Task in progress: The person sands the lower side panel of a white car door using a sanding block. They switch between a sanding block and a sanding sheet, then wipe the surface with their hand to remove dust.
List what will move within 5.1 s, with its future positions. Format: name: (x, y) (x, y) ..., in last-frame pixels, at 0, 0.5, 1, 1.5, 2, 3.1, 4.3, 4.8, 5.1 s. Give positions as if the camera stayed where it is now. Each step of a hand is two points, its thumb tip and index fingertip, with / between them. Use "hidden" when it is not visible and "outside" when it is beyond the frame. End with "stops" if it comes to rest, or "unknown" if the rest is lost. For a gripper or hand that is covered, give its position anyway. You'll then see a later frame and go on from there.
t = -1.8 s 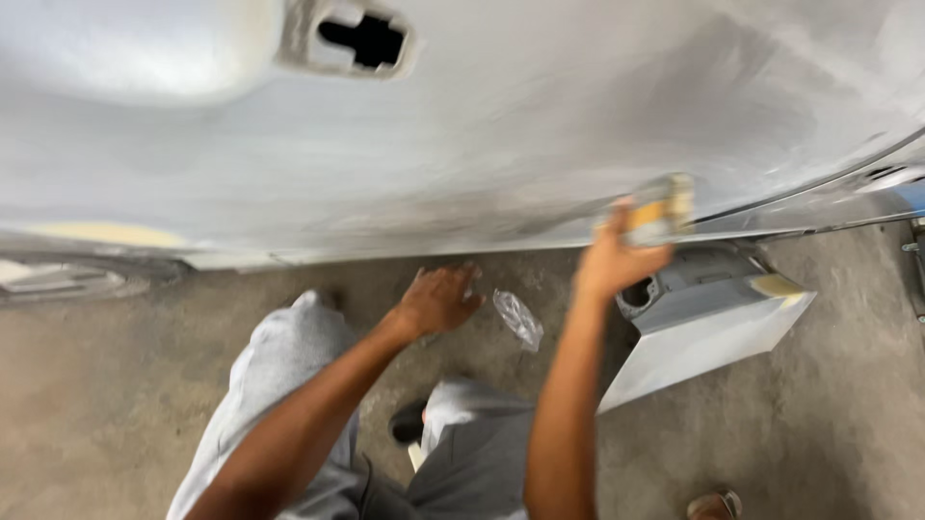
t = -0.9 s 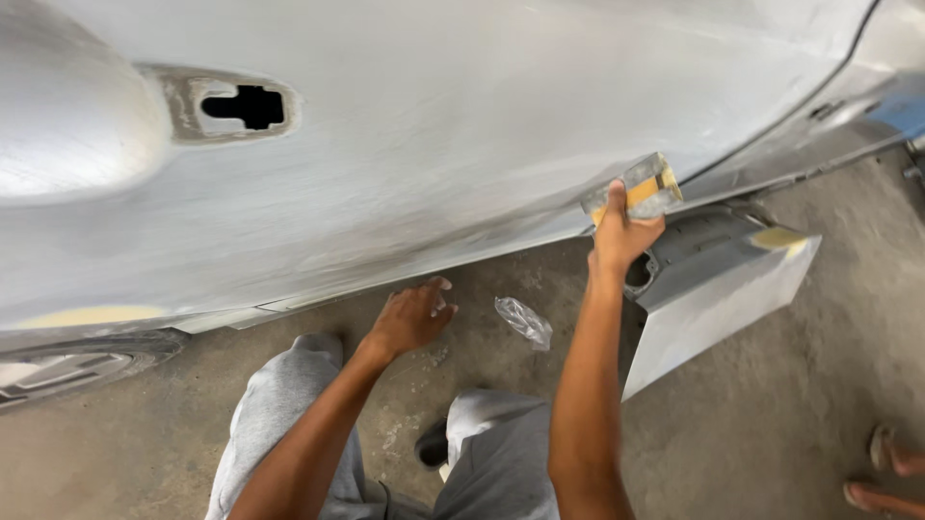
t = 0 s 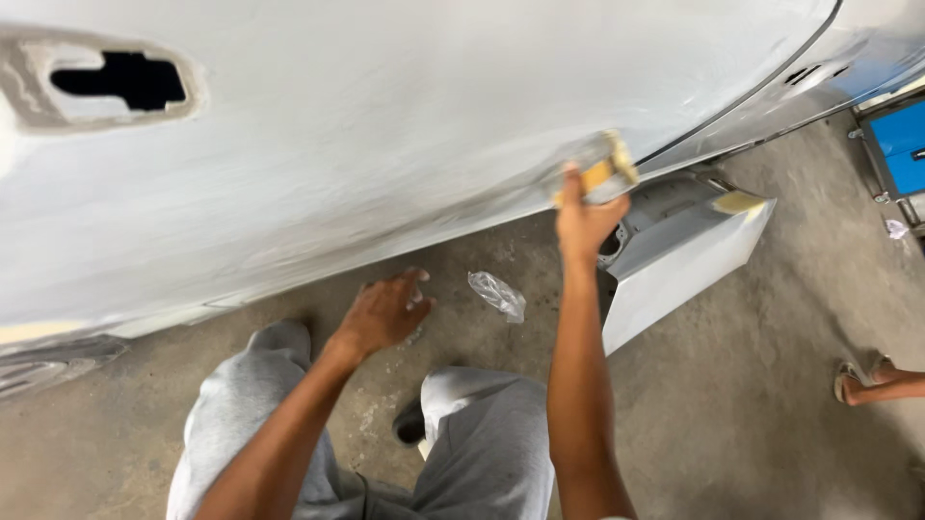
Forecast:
folded gray sandpaper sheet: (596, 172) (587, 162) (574, 168) (574, 167) (537, 167) (430, 218) (545, 186) (558, 180) (410, 215)
orange sanding block: (594, 176) (583, 169) (574, 173) (580, 169) (537, 169) (424, 220) (546, 189) (560, 181) (410, 221)
left hand: (430, 301)/(421, 275) (435, 295)/(426, 272) (447, 300)/(436, 278) (466, 304)/(457, 278) (456, 298)/(446, 269) (429, 283)/(414, 247) (430, 286)/(414, 259) (428, 288)/(413, 259) (436, 302)/(422, 282)
right hand: (573, 164)/(591, 158) (556, 149)/(564, 165) (550, 158)/(563, 156) (548, 146)/(556, 150) (503, 146)/(514, 156) (393, 217)/(430, 199) (508, 175)/(529, 174) (527, 157)/(547, 150) (399, 230)/(421, 215)

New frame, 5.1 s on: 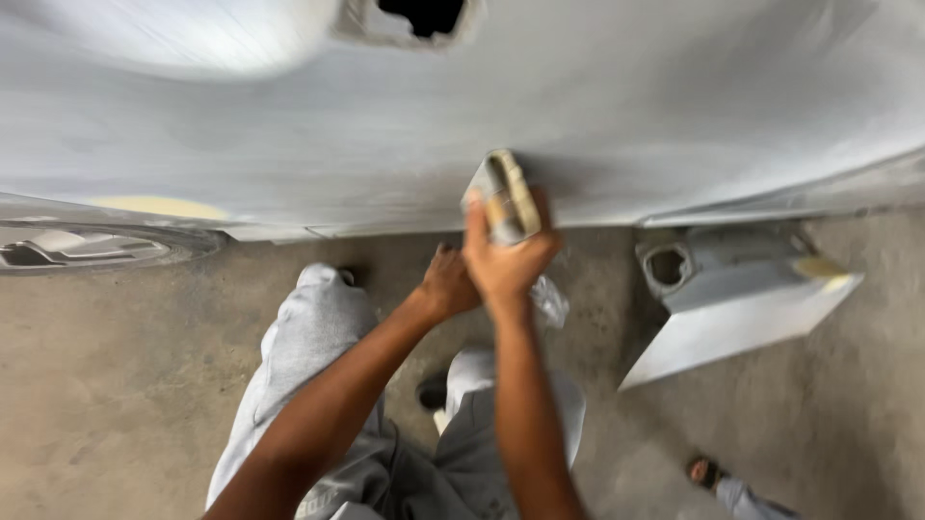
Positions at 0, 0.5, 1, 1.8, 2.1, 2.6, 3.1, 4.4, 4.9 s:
folded gray sandpaper sheet: (502, 196) (508, 203) (455, 205) (528, 286) (522, 290) (548, 293) (529, 294) (677, 255) (504, 168)
orange sanding block: (500, 202) (508, 201) hidden hidden hidden hidden hidden hidden (496, 157)
left hand: (491, 286)/(482, 264) (494, 294)/(485, 281) (495, 303)/(492, 277) (534, 306)/(522, 273) (524, 289)/(525, 261) (531, 291)/(517, 267) (522, 291)/(527, 274) (652, 233)/(693, 234) (509, 209)/(529, 194)
right hand: (487, 208)/(511, 199) (504, 207)/(523, 206) (493, 202)/(514, 194) (511, 310)/(529, 301) (514, 321)/(541, 290) (535, 309)/(543, 293) (520, 311)/(506, 304) (525, 310)/(511, 302) (451, 325)/(455, 306)

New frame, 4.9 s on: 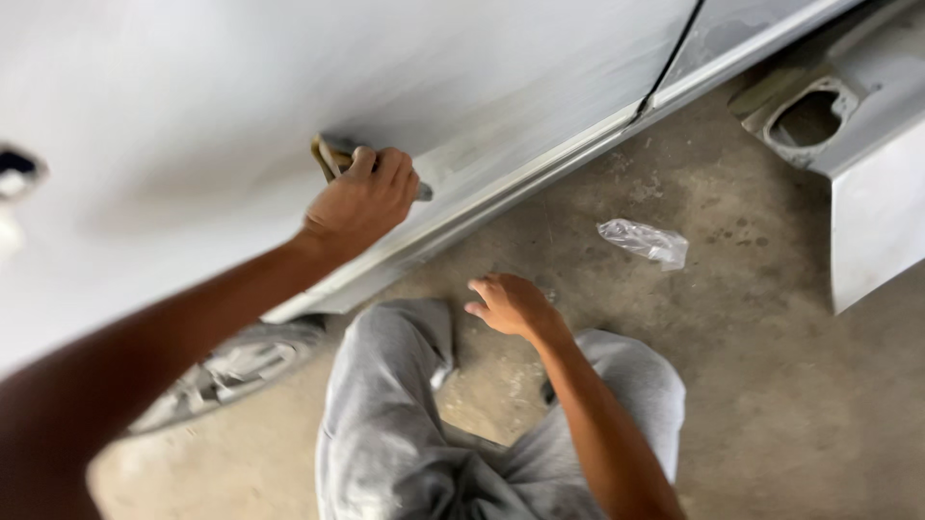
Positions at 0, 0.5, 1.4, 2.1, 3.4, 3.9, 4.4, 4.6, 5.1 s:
folded gray sandpaper sheet: (347, 162) (319, 181) (412, 44) (522, 229) (533, 93) (540, 78) (536, 75) (495, 94) (479, 141)
orange sanding block: (330, 159) (307, 181) hidden hidden (529, 104) (538, 86) (539, 76) (496, 97) (477, 147)
left hand: (387, 187)/(391, 165) (352, 215)/(371, 185) (417, 107)/(463, 80) (501, 258)/(501, 214) (469, 267)/(485, 256) (478, 266)/(497, 249) (486, 264)/(499, 247) (482, 259)/(497, 239) (500, 262)/(508, 253)
right hand: (470, 309)/(478, 289) (468, 313)/(477, 295) (462, 311)/(483, 298) (499, 238)/(506, 215) (504, 109)/(528, 101) (504, 82)/(527, 65) (508, 65)/(544, 41) (466, 96)/(502, 66) (456, 146)/(484, 126)

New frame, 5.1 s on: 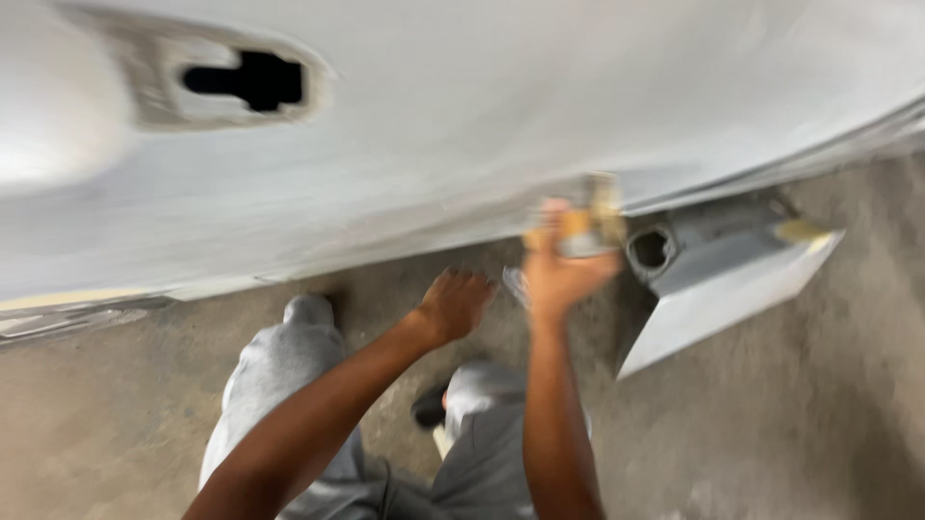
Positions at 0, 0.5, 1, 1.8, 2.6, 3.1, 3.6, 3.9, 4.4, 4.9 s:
folded gray sandpaper sheet: (581, 220) (555, 220) (540, 218) (645, 210) (561, 196) (566, 193) (686, 136) (545, 164) (544, 160) (461, 179)
orange sanding block: (575, 222) (546, 225) (531, 226) (647, 213) (564, 194) (571, 191) (679, 151) (546, 171) (550, 157) (460, 177)
left hand: (479, 302)/(484, 294) (484, 300)/(491, 283) (482, 303)/(487, 286) (470, 312)/(476, 295) (482, 303)/(480, 296) (478, 290)/(479, 267) (479, 294)/(485, 277) (477, 280)/(483, 266) (471, 286)/(476, 275) (472, 292)/(473, 274)
right hand: (556, 210)/(589, 207) (524, 211)/(558, 200) (515, 202)/(547, 191) (636, 178)/(640, 183) (539, 198)/(559, 194) (537, 205)/(555, 190) (638, 126)/(725, 138) (495, 171)/(548, 154) (541, 168)/(575, 165) (453, 177)/(498, 183)

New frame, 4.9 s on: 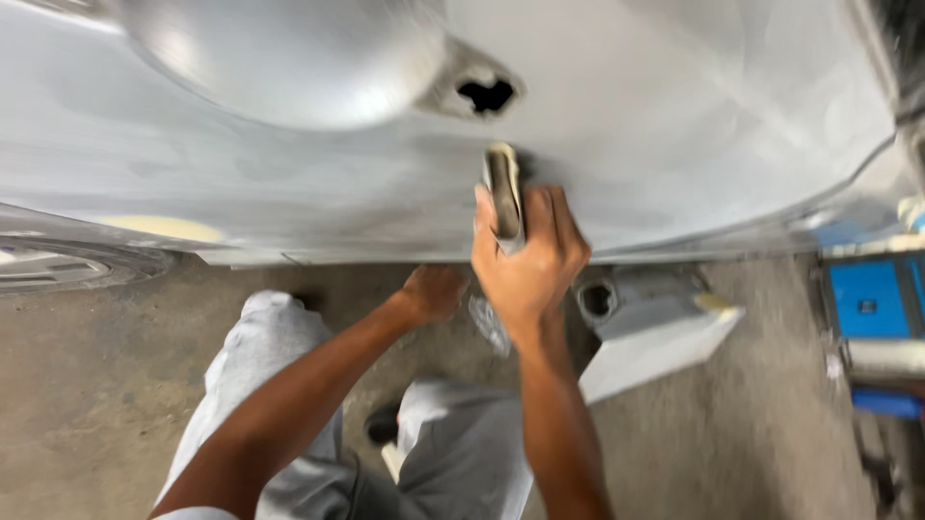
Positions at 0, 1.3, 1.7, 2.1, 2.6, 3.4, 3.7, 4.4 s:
folded gray sandpaper sheet: (503, 195) (685, 194) (687, 194) (656, 189) (640, 193) (498, 140) (641, 197) (572, 134)
orange sanding block: (503, 194) (690, 196) (692, 198) (658, 194) (642, 198) (501, 140) (641, 202) (567, 142)
left hand: (454, 304)/(455, 289) (443, 286)/(445, 271) (450, 304)/(454, 292) (446, 297)/(450, 290) (452, 301)/(455, 286) (444, 315)/(450, 304) (431, 283)/(436, 274) (449, 296)/(453, 287)
right hand: (498, 193)/(530, 203) (681, 157)/(694, 169) (668, 150)/(677, 156) (634, 165)/(654, 169) (626, 168)/(640, 169) (477, 172)/(506, 158) (639, 154)/(646, 169) (538, 152)/(569, 139)

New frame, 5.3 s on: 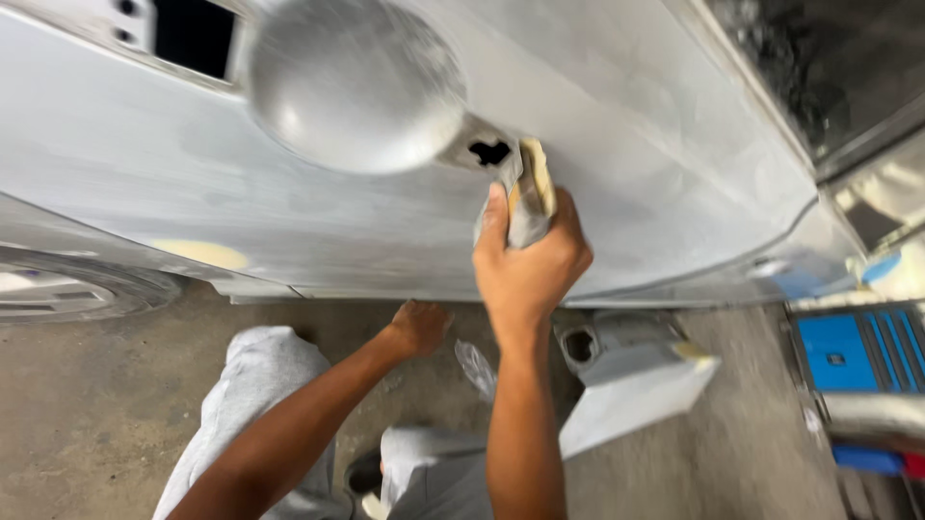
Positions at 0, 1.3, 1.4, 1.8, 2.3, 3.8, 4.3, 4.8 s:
folded gray sandpaper sheet: (519, 195) (630, 327) (591, 344) (490, 356) (498, 394) (477, 369) (465, 383) (415, 318)
orange sanding block: (519, 194) (627, 329) (591, 349) (486, 364) (495, 400) (480, 390) (453, 401) (426, 388)
left hand: (440, 333)/(438, 329) (437, 308)/(432, 304) (445, 307)/(439, 311) (492, 352)/(480, 354) (503, 400)/(507, 379) (489, 375)/(489, 350) (468, 396)/(468, 361) (422, 322)/(425, 305)
right hand: (515, 214)/(534, 203) (631, 296)/(651, 289) (592, 323)/(614, 304) (500, 349)/(502, 332) (531, 394)/(518, 363) (438, 413)/(502, 355) (468, 394)/(491, 364) (441, 372)/(443, 363)

